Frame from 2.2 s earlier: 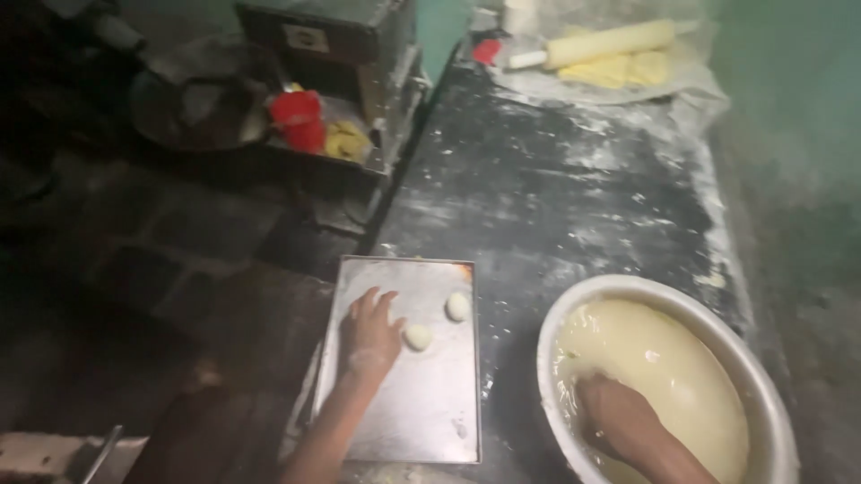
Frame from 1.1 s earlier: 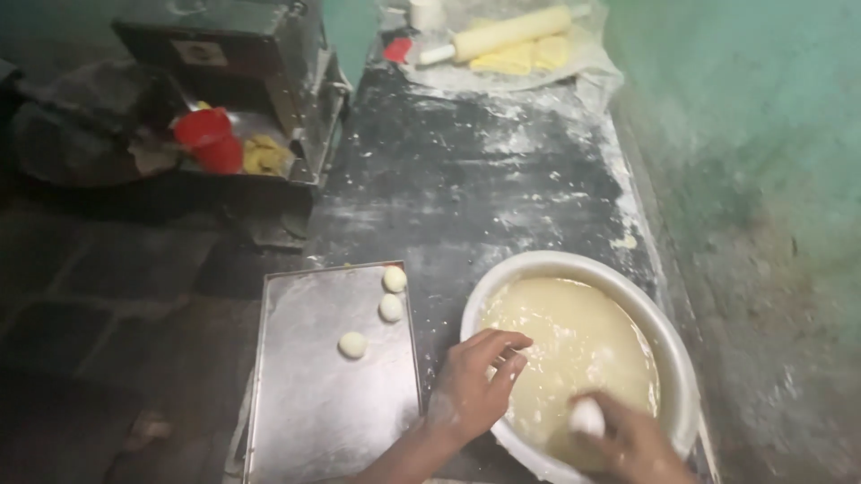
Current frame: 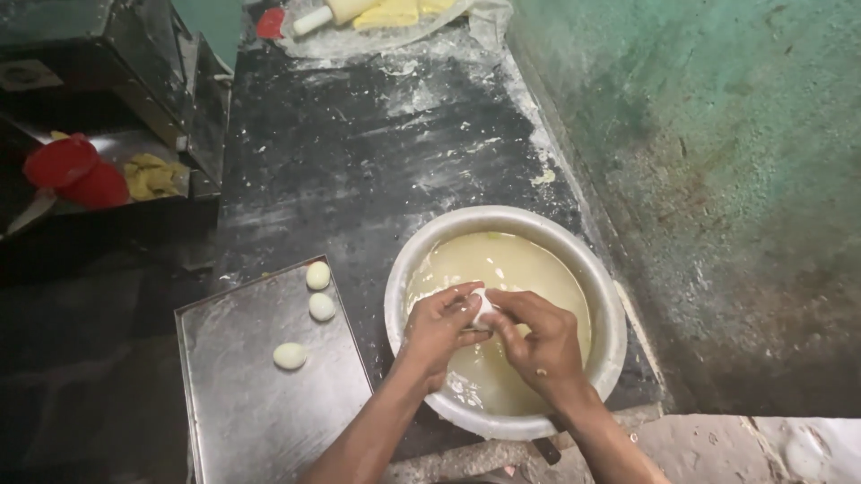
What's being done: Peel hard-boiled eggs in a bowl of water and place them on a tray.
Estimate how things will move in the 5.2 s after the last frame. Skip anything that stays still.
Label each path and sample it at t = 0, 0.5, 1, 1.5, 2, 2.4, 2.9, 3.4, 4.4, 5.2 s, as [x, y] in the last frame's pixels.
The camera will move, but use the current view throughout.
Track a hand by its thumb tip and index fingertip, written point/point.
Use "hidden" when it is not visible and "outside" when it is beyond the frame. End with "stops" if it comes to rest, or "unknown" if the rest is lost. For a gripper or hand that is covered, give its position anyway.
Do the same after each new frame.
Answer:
left hand: [475, 301]/[483, 288] [478, 305]/[483, 287] [480, 301]/[480, 278] [481, 302]/[485, 278] [489, 309]/[484, 277] [485, 309]/[489, 279] [483, 309]/[486, 279] [487, 310]/[491, 280] [465, 292]/[479, 269] [453, 288]/[468, 272]
right hand: [493, 318]/[487, 292] [508, 299]/[500, 290] [500, 306]/[500, 296] [497, 303]/[494, 288] [492, 302]/[489, 292] [511, 295]/[506, 275] [498, 305]/[497, 294] [505, 293]/[500, 280] [508, 285]/[501, 273] [504, 309]/[502, 299]

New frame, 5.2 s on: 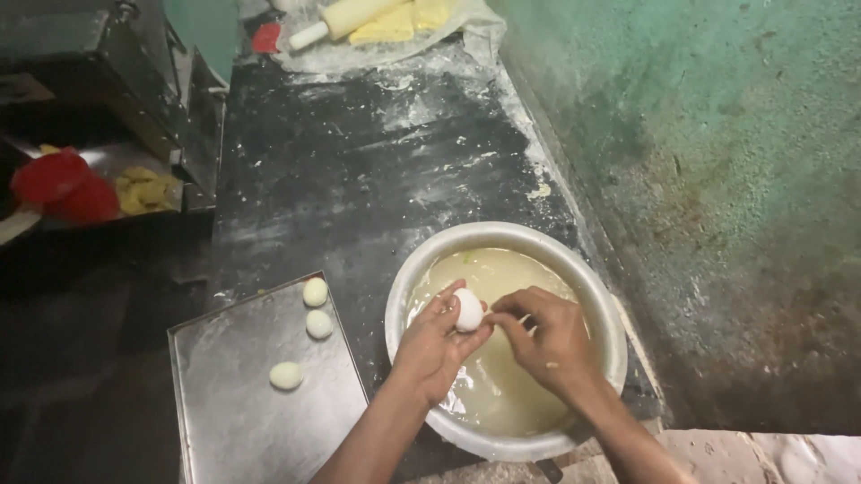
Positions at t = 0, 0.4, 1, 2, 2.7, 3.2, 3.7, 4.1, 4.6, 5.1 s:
left hand: [449, 302]/[463, 286] [449, 303]/[457, 281] [452, 305]/[452, 281] [460, 309]/[474, 286] [475, 318]/[484, 287] [457, 312]/[462, 278] [460, 308]/[459, 280] [461, 307]/[462, 281] [475, 317]/[475, 286] [479, 318]/[482, 292]
right hand: [500, 323]/[498, 312] [469, 323]/[474, 305] [492, 307]/[482, 295] [491, 296]/[484, 289] [503, 290]/[499, 284] [492, 305]/[494, 287] [480, 317]/[484, 305] [498, 301]/[494, 296] [491, 315]/[489, 298] [491, 315]/[484, 296]

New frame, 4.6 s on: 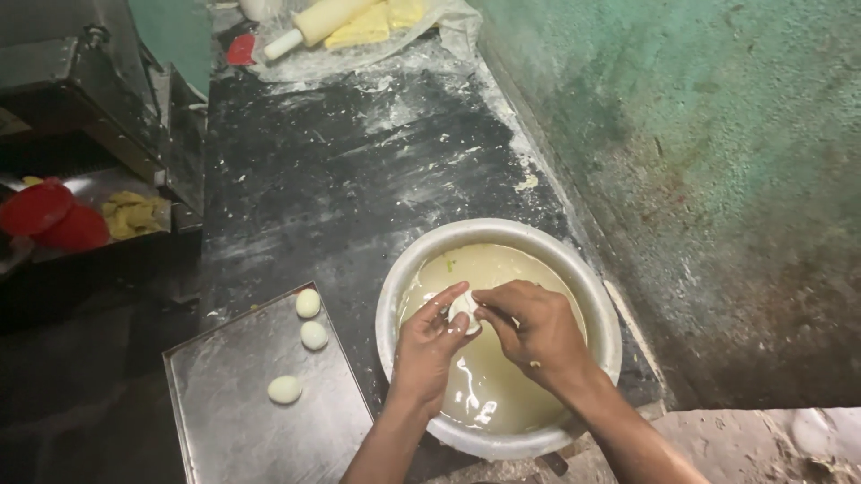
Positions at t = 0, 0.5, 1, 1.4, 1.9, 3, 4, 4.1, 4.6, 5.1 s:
left hand: [470, 316]/[468, 284] [474, 317]/[476, 290] [474, 318]/[475, 289] [470, 315]/[475, 285] [474, 326]/[475, 288] [447, 298]/[465, 293] [461, 305]/[469, 285] [461, 306]/[465, 284] [454, 308]/[454, 282] [465, 309]/[462, 281]

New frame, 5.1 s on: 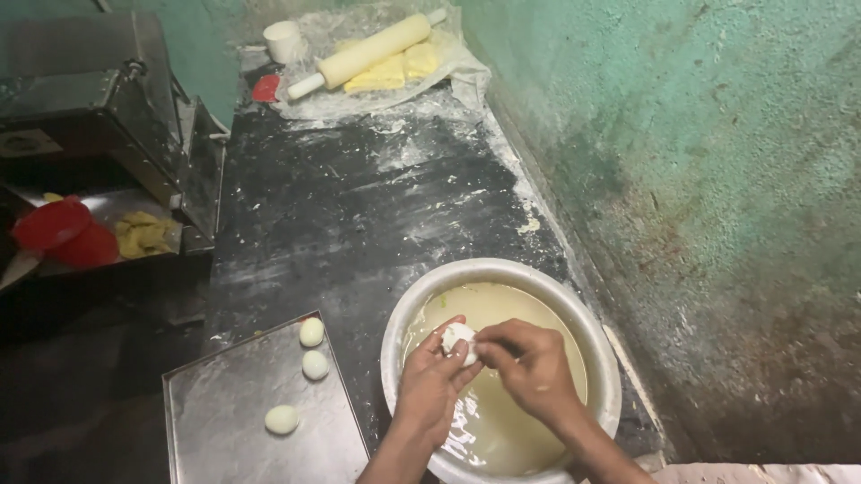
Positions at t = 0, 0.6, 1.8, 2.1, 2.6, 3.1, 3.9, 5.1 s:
white boiled egg, ragged when peeled: [459, 343] [462, 342] [474, 364] [467, 357] [460, 356] [462, 347] [450, 349] [220, 415]
left hand: [466, 346]/[463, 318] [460, 341]/[467, 318] [478, 360]/[485, 330] [465, 350]/[478, 328] [451, 335]/[462, 325] [458, 339]/[469, 328] [421, 332]/[445, 328] [468, 359]/[457, 315]
right hand: [484, 350]/[481, 339] [477, 343]/[472, 328] [485, 359]/[475, 337] [497, 339]/[486, 326] [468, 368]/[467, 335] [467, 365]/[476, 353] [492, 365]/[492, 345] [523, 414]/[514, 383]

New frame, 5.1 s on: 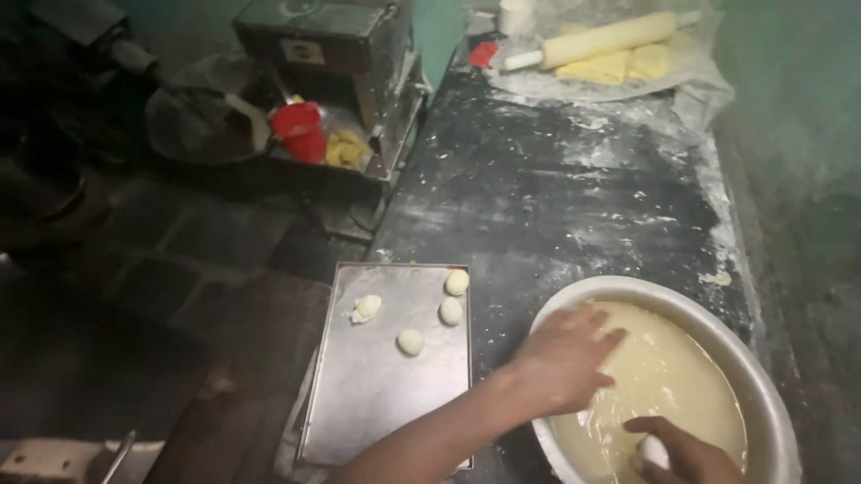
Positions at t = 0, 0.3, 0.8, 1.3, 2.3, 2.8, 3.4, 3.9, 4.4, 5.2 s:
smooth white boiled egg: [654, 452] [659, 467] [629, 398] [652, 412] [625, 402] [625, 410] [622, 399] [620, 408] [622, 401] [628, 413]
left hand: [611, 374]/[616, 327] [585, 408]/[611, 373] [621, 380]/[635, 377] [615, 383]/[606, 338] [630, 397]/[636, 389] [631, 401]/[641, 405] [619, 392]/[625, 384] [619, 394]/[631, 393] [622, 396]/[634, 384] [628, 411]/[644, 395]
right hand: [631, 459]/[632, 424] [639, 447]/[635, 434] [619, 419]/[639, 377] [650, 417]/[673, 388] [623, 424]/[637, 389] [655, 414]/[650, 397] [641, 421]/[640, 387] [643, 417]/[642, 396] [637, 409]/[642, 387] [672, 403]/[654, 404]

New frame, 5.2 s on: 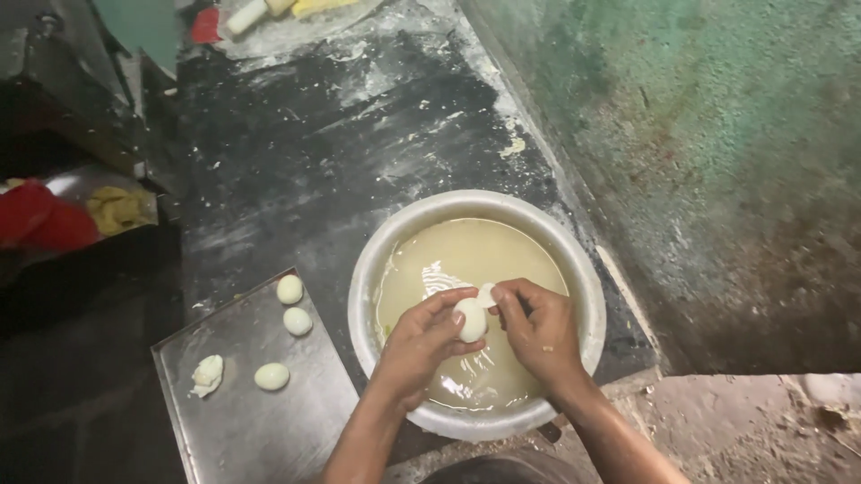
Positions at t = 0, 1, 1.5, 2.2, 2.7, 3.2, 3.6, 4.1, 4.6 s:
smooth white boiled egg: [470, 320] [460, 304] [458, 310] [466, 309] [461, 304] [435, 284] [353, 332] [220, 441] [209, 462]
left hand: [465, 321]/[477, 295] [445, 300]/[453, 279] [453, 303]/[465, 286] [463, 309]/[473, 283] [462, 319]/[466, 283] [425, 293]/[431, 266] [361, 341]/[364, 304] [260, 434]/[216, 407] [304, 411]/[281, 393]
right hand: [496, 290]/[488, 298] [477, 316]/[469, 294] [493, 297]/[477, 286] [489, 298]/[479, 288] [471, 314]/[466, 288] [508, 306]/[495, 293] [502, 336]/[486, 295] [436, 357]/[423, 339] [477, 363]/[456, 345]

